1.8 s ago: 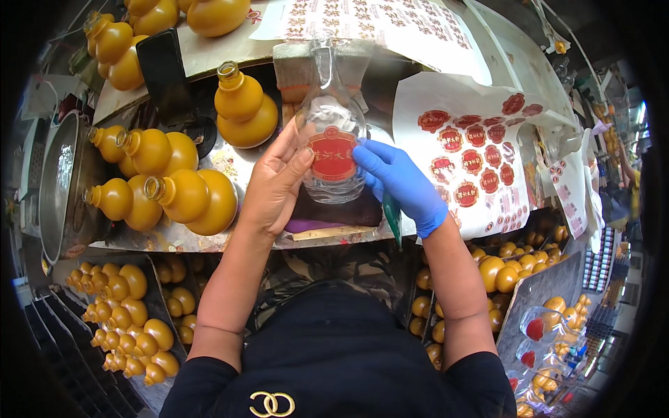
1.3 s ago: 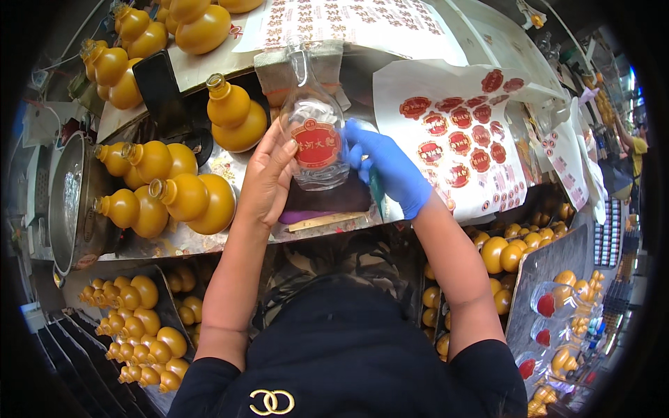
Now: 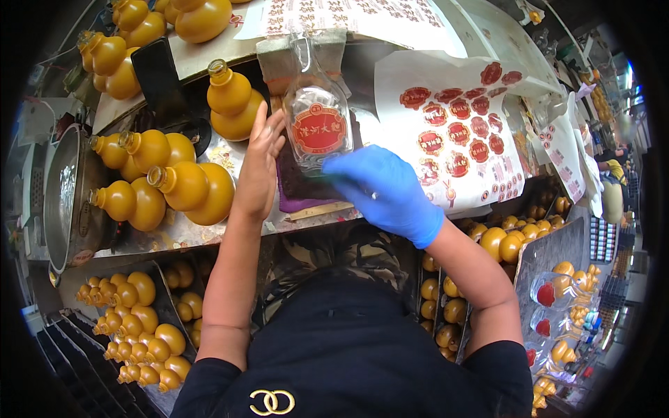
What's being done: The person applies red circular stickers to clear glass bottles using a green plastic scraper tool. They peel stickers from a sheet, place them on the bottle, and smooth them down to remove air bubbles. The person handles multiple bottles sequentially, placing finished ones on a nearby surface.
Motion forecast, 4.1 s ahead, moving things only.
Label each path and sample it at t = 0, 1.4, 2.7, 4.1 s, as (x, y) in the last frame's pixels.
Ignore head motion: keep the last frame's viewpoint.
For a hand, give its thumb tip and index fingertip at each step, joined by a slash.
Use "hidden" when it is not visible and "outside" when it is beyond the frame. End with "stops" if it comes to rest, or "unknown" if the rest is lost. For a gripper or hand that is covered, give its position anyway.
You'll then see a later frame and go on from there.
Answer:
red round sticker: (319, 129) (313, 132) (334, 124) (334, 125)
green plastic scraper: (340, 180) (376, 142) (380, 183) (376, 176)
left hand: (265, 124)/(268, 105) (310, 138)/(267, 97) (304, 116)/(289, 95) (306, 129)/(286, 106)
right hand: (345, 180)/(337, 159) (370, 142)/(378, 122) (347, 125)/(348, 127) (337, 127)/(337, 144)

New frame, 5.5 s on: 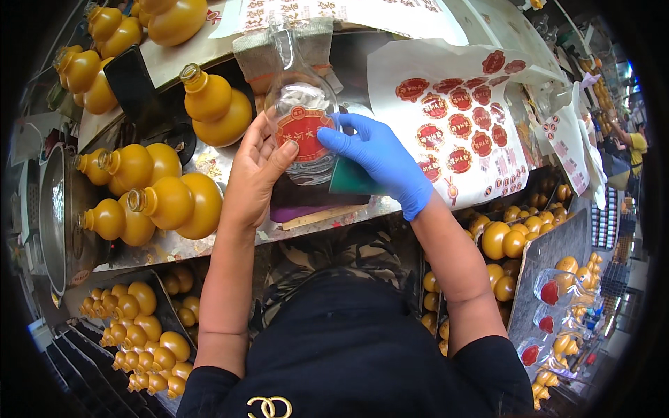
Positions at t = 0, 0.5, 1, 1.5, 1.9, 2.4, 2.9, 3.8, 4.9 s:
green plastic scraper: (353, 178) (362, 160) (352, 147) (337, 110) (342, 198) (344, 150) (354, 136) (353, 142) (361, 183)
left hand: (297, 142)/(277, 111) (291, 139)/(270, 110) (313, 152)/(277, 102) (273, 122)/(273, 102) (300, 130)/(282, 96) (303, 127)/(283, 93) (266, 113)/(252, 87) (270, 110)/(248, 88) (310, 112)/(270, 86)
right hand: (323, 134)/(322, 132) (347, 119)/(334, 125) (345, 140)/(367, 122) (353, 126)/(348, 111) (360, 190)/(346, 188) (335, 148)/(354, 117) (346, 135)/(363, 101) (348, 132)/(357, 118) (323, 135)/(327, 124)

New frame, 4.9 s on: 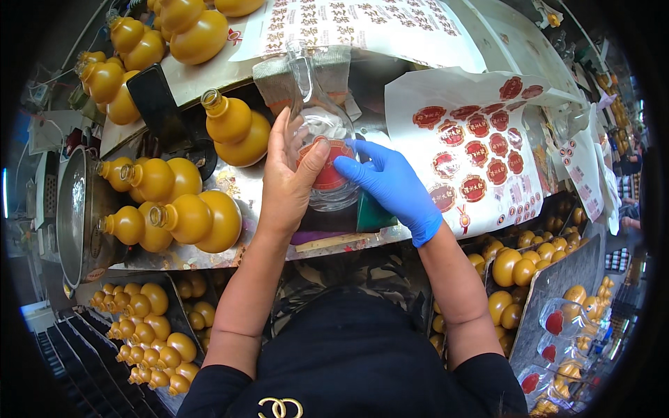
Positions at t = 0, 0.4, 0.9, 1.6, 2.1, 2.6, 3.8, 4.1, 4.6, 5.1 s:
red round sticker: (326, 164) (324, 163) (312, 166) (310, 167) (325, 165) (328, 160) (328, 159) (328, 159) (330, 156) (334, 156)
green plastic scraper: (373, 211) (372, 213) (369, 216) (369, 211) (339, 137) (370, 200) (392, 168) (365, 157) (336, 96) (340, 192)
left hand: (326, 143)/(289, 111) (309, 140)/(288, 114) (301, 154)/(284, 120) (301, 155)/(282, 120) (307, 162)/(297, 127) (320, 143)/(299, 112) unknown
right hand: (338, 163)/(344, 150) (336, 162)/(341, 154) (334, 166)/(341, 162) (343, 155)/(339, 156) (344, 141)/(342, 112) (344, 156)/(352, 143) (397, 159)/(392, 143) (366, 164)/(364, 138) (337, 112)/(333, 92) (349, 198)/(332, 185)

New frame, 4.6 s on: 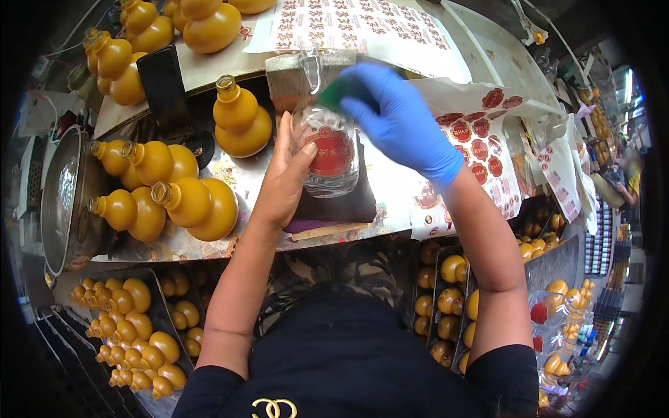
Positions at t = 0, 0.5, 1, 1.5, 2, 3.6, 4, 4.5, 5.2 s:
clear glass bottle: (325, 140) (325, 139) (331, 134) (332, 136) (323, 138) (533, 350) stops
red round sticker: (328, 152) (332, 152) (338, 146) (340, 146) (324, 150) (522, 352) stops
green plastic scraper: (345, 94) (344, 180) (323, 188) (349, 89) (366, 92) (486, 381) hidden hidden hidden
left hand: (311, 144)/(290, 117) (307, 135)/(294, 115) (264, 129)/(303, 116) (264, 127)/(306, 114) (284, 91)/(309, 106) (394, 266)/(406, 223) (359, 266)/(352, 221) (360, 251)/(352, 210) (311, 230)/(316, 200)
right hand: (345, 108)/(342, 90) (351, 186)/(338, 172) (341, 196)/(323, 186) (350, 118)/(336, 100) (372, 105)/(369, 90) (515, 360)/(521, 353) (426, 221)/(425, 223) (437, 201)/(435, 205) (428, 221)/(427, 224)

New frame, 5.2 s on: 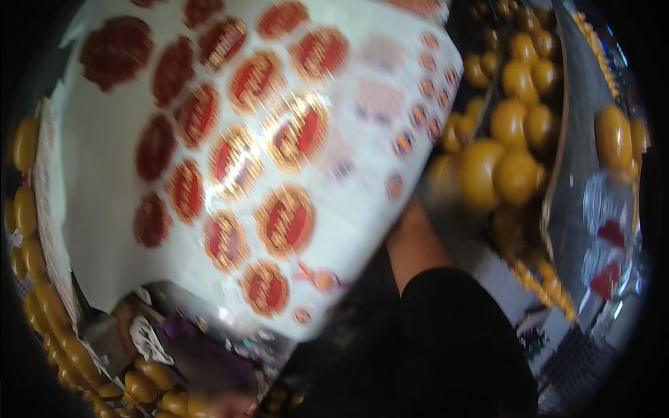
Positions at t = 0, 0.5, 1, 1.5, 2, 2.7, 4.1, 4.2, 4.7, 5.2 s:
green plastic scraper: hidden hidden (447, 289) outside outside (319, 390) outside outside hidden (225, 410)
clear glass bottle: hidden hidden (409, 272) outside outside (155, 372) (158, 371) (155, 371) (153, 361) (155, 350)
red round sticker: outside outside outside outside outside outside outside outside hidden (182, 386)
white sheet of red stickers: (235, 162) (235, 162) (235, 162) (235, 162) (235, 162) (235, 162) (178, 247) (211, 286) stops
left hand: outside/(214, 397) outside (356, 412)/(340, 388) outside outside/(151, 386) (205, 371)/(146, 394) (178, 385)/(140, 380) (173, 384)/(139, 375) (175, 389)/(140, 352) (151, 377)/(137, 338)
right hand: (371, 135)/(375, 135) (377, 184)/(382, 176) (426, 267)/(432, 256) outside outside/(124, 399) (247, 385)/(214, 358) unknown

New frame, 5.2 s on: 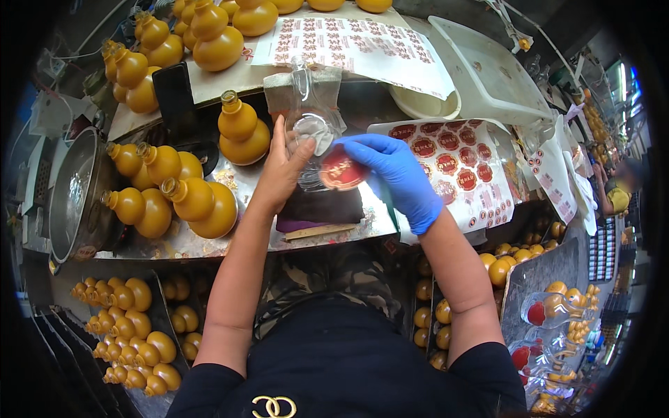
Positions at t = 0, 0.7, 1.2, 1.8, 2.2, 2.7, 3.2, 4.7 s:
green plastic scraper: (385, 199) (376, 197) (372, 198) (370, 203) (373, 201) (374, 201) (369, 203) (368, 212)
red round sticker: (342, 167) (320, 157) (320, 150) (317, 151) (321, 150) (323, 150) (319, 152) (303, 154)
left hand: (302, 137)/(283, 121) (307, 143)/(287, 124) (307, 148)/(287, 124) (302, 147)/(292, 125) (286, 143)/(291, 127) (300, 150)/(291, 129) (301, 152)/(290, 129) (286, 151)/(289, 133)
right hand: (351, 146)/(339, 144) (336, 150)/(338, 131) (334, 137)/(328, 150) (330, 146)/(325, 151) (336, 145)/(329, 154) (337, 147)/(331, 154) (335, 145)/(329, 157) (341, 145)/(330, 161)

